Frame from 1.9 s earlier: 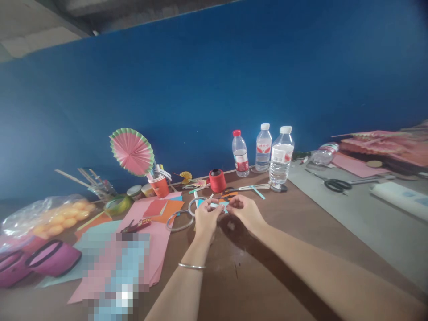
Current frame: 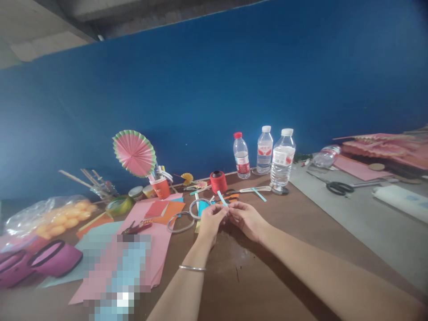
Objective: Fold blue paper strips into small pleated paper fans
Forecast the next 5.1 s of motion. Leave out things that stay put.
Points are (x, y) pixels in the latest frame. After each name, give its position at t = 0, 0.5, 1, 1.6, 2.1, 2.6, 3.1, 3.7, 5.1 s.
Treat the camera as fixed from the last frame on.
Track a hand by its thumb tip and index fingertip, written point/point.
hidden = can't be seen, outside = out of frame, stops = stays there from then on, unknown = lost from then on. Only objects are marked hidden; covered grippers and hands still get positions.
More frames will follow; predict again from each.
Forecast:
narrow light blue paper strip: (223, 200) (228, 207) (229, 212) (231, 210) (235, 206) (236, 203) (237, 202) (225, 208) (227, 210)
left hand: (227, 207)/(227, 211) (230, 211)/(229, 214) (229, 215)/(227, 217) (227, 218)/(226, 218) (227, 218)/(225, 218) (227, 218)/(225, 218) (226, 219)/(223, 219) (219, 213)/(217, 217) (228, 213)/(232, 208)
right hand: (229, 210)/(232, 208) (234, 207)/(235, 201) (236, 206)/(237, 198) (238, 202)/(241, 194) (242, 196)/(245, 190) (245, 192)/(248, 186) (249, 189)/(251, 184) (233, 210)/(230, 209) (230, 207)/(232, 211)

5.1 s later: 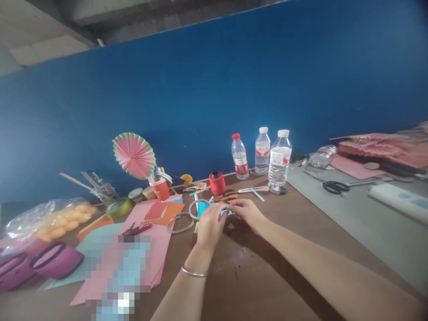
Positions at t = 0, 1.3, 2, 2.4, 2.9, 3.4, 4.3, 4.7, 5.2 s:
left hand: (226, 213)/(230, 208) (221, 207)/(219, 205) (226, 207)/(226, 206) (228, 208)/(228, 206) (229, 208)/(229, 206) (230, 208)/(230, 206) (227, 207)/(229, 208) (223, 205)/(224, 210) (223, 205)/(224, 210)
right hand: (228, 207)/(231, 211) (225, 212)/(222, 207) (227, 208)/(230, 212) stops

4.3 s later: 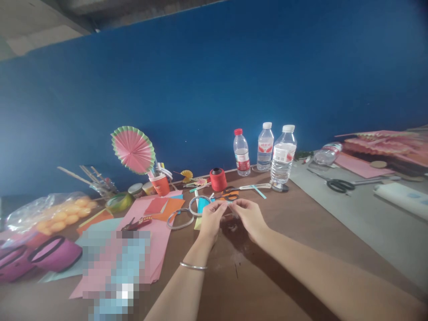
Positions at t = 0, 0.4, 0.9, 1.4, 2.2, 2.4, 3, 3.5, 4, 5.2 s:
left hand: (228, 204)/(229, 205) (224, 202)/(225, 207) (224, 202)/(225, 207) (224, 202)/(226, 207) (222, 200)/(224, 204) (223, 200)/(223, 202) (222, 201)/(216, 199) (221, 201)/(215, 201) (215, 200)/(211, 201) (225, 203)/(216, 197)

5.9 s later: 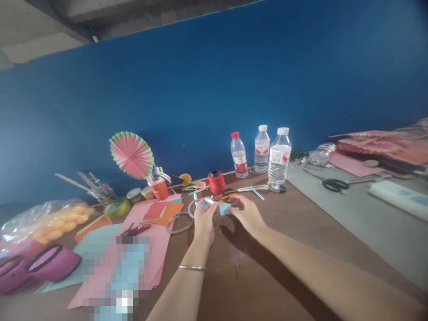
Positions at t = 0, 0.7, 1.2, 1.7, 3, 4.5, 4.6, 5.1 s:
left hand: (218, 202)/(210, 198) (222, 204)/(212, 199) (221, 204)/(214, 201) (218, 203)/(219, 204) (213, 204)/(214, 206) (213, 204)/(213, 207) (213, 204)/(214, 207) (221, 207)/(222, 209)
right hand: (229, 209)/(229, 200) (227, 209)/(229, 214) (228, 206)/(227, 207) (230, 208)/(231, 212) (232, 206)/(233, 209) (231, 206)/(232, 210) (231, 205)/(232, 210) (231, 211)/(226, 210)

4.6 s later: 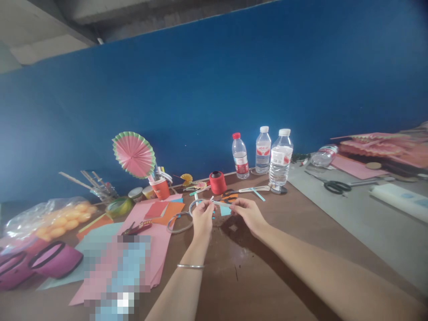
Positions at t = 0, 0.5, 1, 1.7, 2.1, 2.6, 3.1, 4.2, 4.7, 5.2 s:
narrow light blue paper strip: (221, 203) (223, 206) (228, 207) (228, 208) (228, 208) (240, 191) (238, 196) (235, 204) stops
thin white tape roll: (199, 210) (199, 210) (199, 210) (199, 210) (199, 210) (199, 210) (199, 210) (202, 209) (199, 211) (188, 206)
left hand: (213, 204)/(214, 207) (221, 207)/(222, 209) (226, 208)/(228, 211) (226, 209)/(228, 211) (227, 209)/(228, 210) (208, 201)/(207, 202) (213, 202)/(212, 203) (200, 208)/(198, 209) (205, 219)/(199, 212) (195, 209)/(193, 203)
right hand: (231, 206)/(232, 210) (232, 211)/(227, 210) (230, 208)/(229, 209) (231, 208)/(229, 209) (231, 207)/(229, 210) (252, 190)/(250, 194) (242, 192)/(240, 196) (235, 204)/(235, 200) stops

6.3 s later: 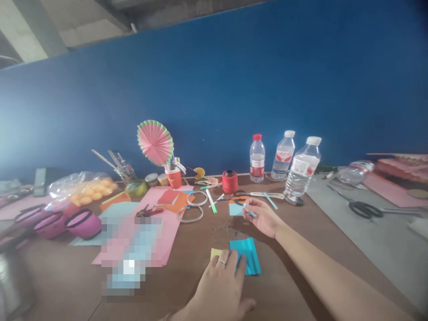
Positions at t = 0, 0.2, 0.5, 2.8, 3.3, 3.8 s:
narrow light blue paper strip: (249, 211) (248, 213) (237, 218) (228, 255) stops
bright blue creased paper square: (245, 255) (241, 262) (238, 263) stops
left hand: (257, 305)/(247, 259) (248, 314)/(244, 269) outside/(238, 276) unknown
right hand: (248, 208)/(249, 206) (247, 209)/(248, 206) (239, 220)/(242, 220) (234, 253)/(234, 255) stops

